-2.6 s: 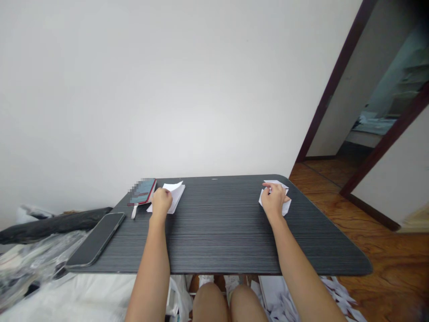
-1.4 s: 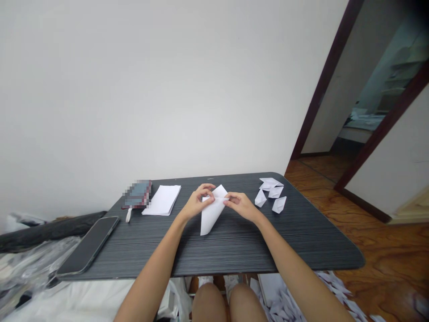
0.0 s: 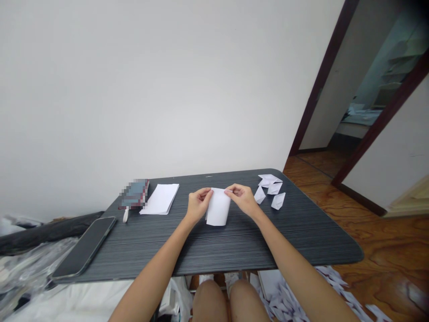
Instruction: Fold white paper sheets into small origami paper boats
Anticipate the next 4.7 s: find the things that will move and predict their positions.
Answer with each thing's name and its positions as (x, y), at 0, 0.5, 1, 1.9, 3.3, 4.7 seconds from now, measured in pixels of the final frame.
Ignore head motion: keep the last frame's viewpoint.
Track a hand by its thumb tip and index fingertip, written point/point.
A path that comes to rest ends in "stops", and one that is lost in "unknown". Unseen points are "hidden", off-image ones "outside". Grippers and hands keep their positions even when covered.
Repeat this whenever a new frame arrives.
white paper sheet: (219, 207) (217, 207) (215, 205) (205, 194) (217, 194) (216, 199)
left hand: (213, 192)/(214, 191) (212, 192)/(213, 192) (209, 191)/(210, 192) (194, 183)/(195, 184) (210, 193)/(211, 195) (218, 201)/(219, 195)
right hand: (226, 192)/(226, 193) (226, 192)/(225, 189) (222, 199)/(224, 202) (218, 214)/(221, 218) (223, 197)/(220, 200) (227, 198)/(224, 194)

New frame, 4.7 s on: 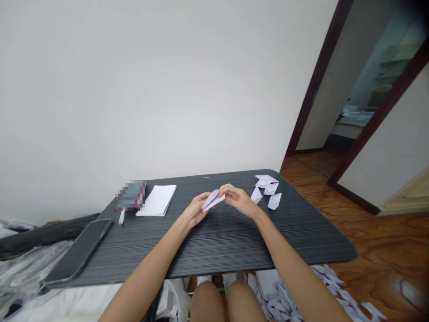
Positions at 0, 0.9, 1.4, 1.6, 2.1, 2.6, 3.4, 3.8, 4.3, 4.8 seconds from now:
white paper sheet: (213, 200) (218, 208) (217, 209) (217, 206) (216, 206) (217, 206) (215, 214) (209, 198) (221, 200) (220, 198)
left hand: (215, 202)/(216, 196) (216, 199)/(219, 197) (213, 197)/(215, 198) (212, 196)/(214, 196) (211, 196)/(213, 196) (210, 196)/(211, 196) (213, 198)/(212, 206) (199, 189)/(203, 195) (215, 207)/(218, 199) (214, 200)/(215, 199)
right hand: (224, 199)/(220, 195) (221, 199)/(219, 203) (221, 199)/(221, 202) (221, 197)/(218, 193) (221, 193)/(221, 200) (221, 194)/(220, 200) (213, 206)/(215, 212) (220, 192)/(217, 197) (223, 195)/(220, 199) (221, 198)/(221, 196)

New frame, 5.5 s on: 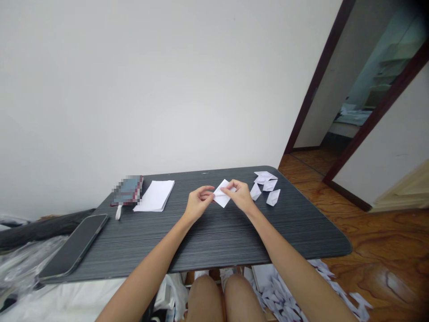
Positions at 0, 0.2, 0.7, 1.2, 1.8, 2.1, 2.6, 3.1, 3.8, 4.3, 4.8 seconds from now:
white paper sheet: (223, 193) (223, 193) (222, 193) (221, 199) (220, 202) (222, 205) (223, 206) (222, 206) (220, 198) (219, 199) (220, 204)
left hand: (216, 195)/(215, 189) (216, 195)/(215, 189) (212, 196)/(216, 193) (214, 201)/(213, 209) (211, 191)/(213, 208) (213, 197)/(214, 207) (215, 200)/(215, 207) (216, 201)/(217, 208) (212, 193)/(216, 191) (213, 193)/(214, 192) (215, 196)/(213, 196)
right hand: (222, 189)/(228, 191) (222, 189)/(227, 189) (222, 193)/(226, 173) (221, 193)/(220, 198) (221, 200)/(215, 204) (222, 202)/(215, 199) (223, 203)/(218, 206) (220, 202)/(216, 203) (219, 197)/(216, 192) (217, 197)/(216, 192) (216, 201)/(216, 198)

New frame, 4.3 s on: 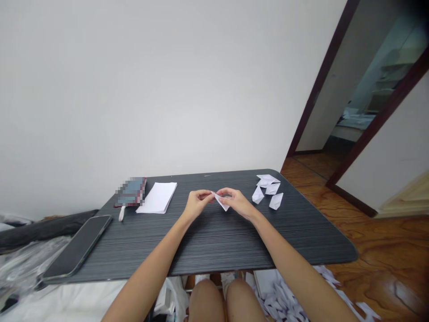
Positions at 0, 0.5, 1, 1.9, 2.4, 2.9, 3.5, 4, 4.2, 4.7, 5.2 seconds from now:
white paper sheet: (222, 201) (223, 206) (222, 210) (219, 203) (218, 202) (217, 205) (218, 205) (217, 204) (217, 204) (219, 202) (218, 200)
left hand: (215, 195)/(217, 195) (217, 199)/(216, 198) (219, 207)/(221, 202) (220, 210)/(218, 209) (219, 210)/(219, 208) (211, 203)/(209, 206) (210, 207)/(219, 207) (212, 205)/(210, 203) (212, 205)/(212, 201) stops
right hand: (220, 200)/(218, 195) (219, 203)/(219, 201) (221, 202)/(219, 200) (223, 209)/(218, 208) (221, 208)/(216, 209) (225, 201)/(225, 204) (227, 204)/(220, 205) (230, 202)/(226, 199) (222, 203)/(222, 197) (227, 201)/(225, 202) (224, 201)/(223, 202)

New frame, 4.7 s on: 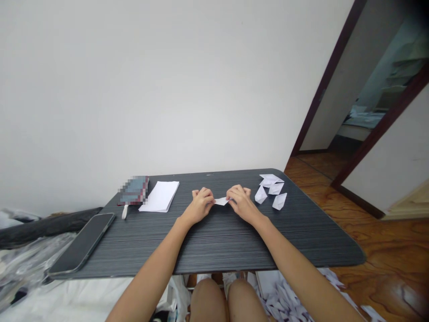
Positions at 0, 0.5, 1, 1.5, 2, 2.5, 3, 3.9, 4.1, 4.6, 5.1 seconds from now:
white paper sheet: (221, 201) (221, 200) (221, 201) (221, 202) (220, 201) (217, 192) (216, 196) (221, 203) (220, 204) (219, 188) (218, 197)
left hand: (214, 202)/(215, 205) (215, 203)/(215, 203) (214, 204)/(222, 205) (213, 208)/(212, 214) (213, 206)/(213, 208) (209, 194)/(210, 194) (208, 195)/(212, 195) (211, 198)/(214, 194) (212, 199)/(214, 197) (209, 193)/(211, 193) (210, 199)/(210, 203)
right hand: (229, 201)/(227, 202) (226, 201)/(225, 201) (230, 203)/(223, 203) (235, 213)/(230, 209) (221, 201)/(224, 195) (222, 195)/(221, 194) (222, 199)/(218, 195) (232, 200)/(229, 197) (232, 200)/(229, 198) (231, 190)/(230, 190) (230, 198)/(229, 201)

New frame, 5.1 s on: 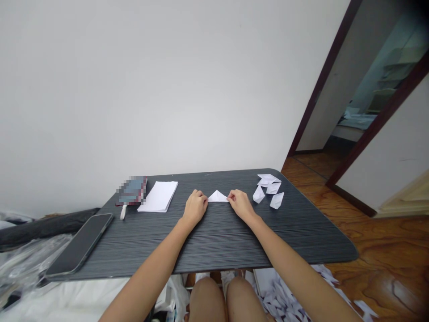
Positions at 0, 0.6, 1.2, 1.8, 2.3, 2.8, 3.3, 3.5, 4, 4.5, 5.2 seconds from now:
left hand: (208, 199)/(209, 202) (216, 209)/(210, 204) (219, 200)/(217, 201) (216, 195)/(214, 198) (213, 189)/(215, 184) (215, 190)/(213, 187) (217, 191)/(218, 193) (216, 190)/(218, 193) (213, 189)/(216, 191) (214, 188)/(217, 191) (222, 209)/(223, 193)
right hand: (229, 197)/(228, 201) (229, 209)/(227, 205) (229, 199)/(228, 200) (218, 193)/(216, 199) (222, 189)/(217, 184) (224, 194)/(216, 193) (221, 195)/(217, 194) (221, 196)/(219, 195) (222, 194)/(221, 198) (223, 192)/(224, 195) (224, 197)/(225, 197)

